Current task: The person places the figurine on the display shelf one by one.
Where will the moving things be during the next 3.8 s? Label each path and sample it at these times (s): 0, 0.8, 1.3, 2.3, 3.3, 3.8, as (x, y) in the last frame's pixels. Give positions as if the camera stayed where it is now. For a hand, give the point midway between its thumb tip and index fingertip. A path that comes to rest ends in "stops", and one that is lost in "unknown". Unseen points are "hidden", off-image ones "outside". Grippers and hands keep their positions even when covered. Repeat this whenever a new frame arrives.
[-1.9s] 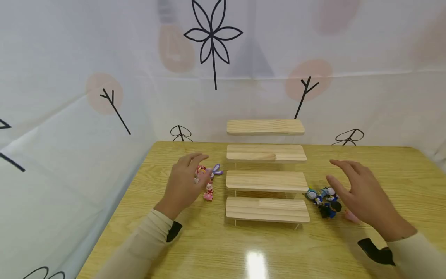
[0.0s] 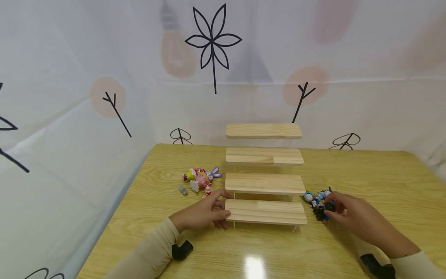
toy man with black cap, blue shirt and black trousers: (323, 210) (322, 203) (314, 202) (277, 181) (255, 153) (248, 151)
right hand: (330, 210) (329, 200) (322, 199) (284, 178) (262, 148) (253, 144)

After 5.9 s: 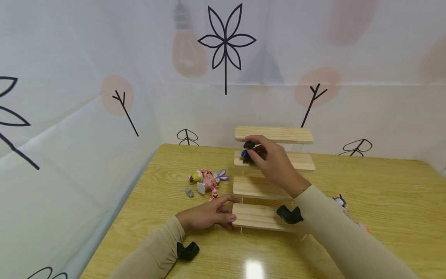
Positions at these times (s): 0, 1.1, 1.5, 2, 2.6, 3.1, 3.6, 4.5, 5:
right hand: (252, 146) (287, 157) (317, 169) (336, 177) (333, 182) (328, 188) (323, 196) (321, 200) (322, 202)

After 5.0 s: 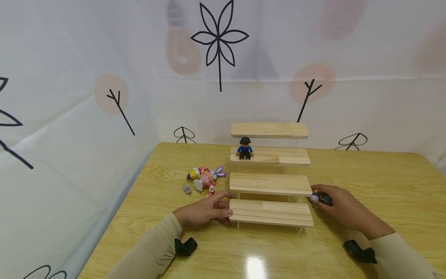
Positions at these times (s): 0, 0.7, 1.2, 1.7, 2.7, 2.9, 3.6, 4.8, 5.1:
Doraemon figurine with teal horned hat: (315, 198) (316, 197) (317, 190) (321, 181) (323, 175) (320, 175) (303, 164) (276, 153) (272, 152)
right hand: (317, 196) (317, 195) (319, 188) (325, 180) (330, 174) (327, 173) (311, 163) (284, 151) (280, 150)

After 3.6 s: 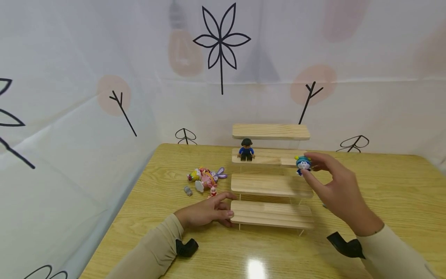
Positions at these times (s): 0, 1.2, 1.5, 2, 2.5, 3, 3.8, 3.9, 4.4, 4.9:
Doraemon figurine with teal horned hat: (304, 165) (277, 154) (274, 154) (270, 152) stops
right hand: (311, 164) (285, 152) (282, 151) (278, 150) (274, 150) (274, 150) (283, 152) (286, 154) (304, 166) (319, 170)

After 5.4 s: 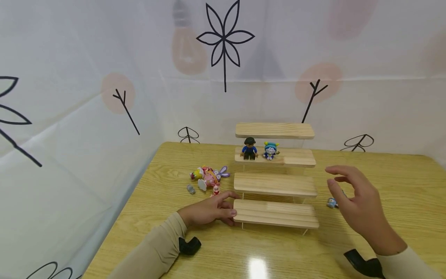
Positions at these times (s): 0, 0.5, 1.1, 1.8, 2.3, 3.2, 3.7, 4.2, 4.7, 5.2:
Doraemon figurine with dark antlered hat: (342, 197) (342, 197) (342, 197) (342, 197) (341, 199) (341, 199) (338, 198) (334, 193) (336, 186) (340, 174)
right hand: (336, 176) (346, 176) (354, 180) (348, 192) (344, 195) (341, 201) (338, 200) (337, 194) (340, 186) (344, 176)

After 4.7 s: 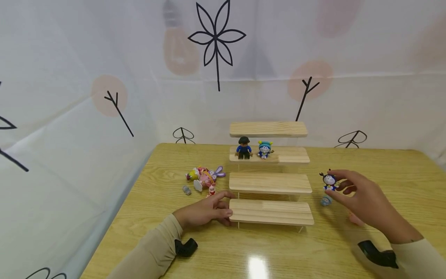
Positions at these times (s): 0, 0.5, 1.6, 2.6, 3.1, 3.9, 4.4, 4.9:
Doraemon figurine with dark antlered hat: (330, 183) (332, 171) (304, 156) (293, 152) stops
right hand: (334, 183) (337, 173) (311, 157) (299, 153) (299, 153) (300, 151) (312, 153) (323, 166)

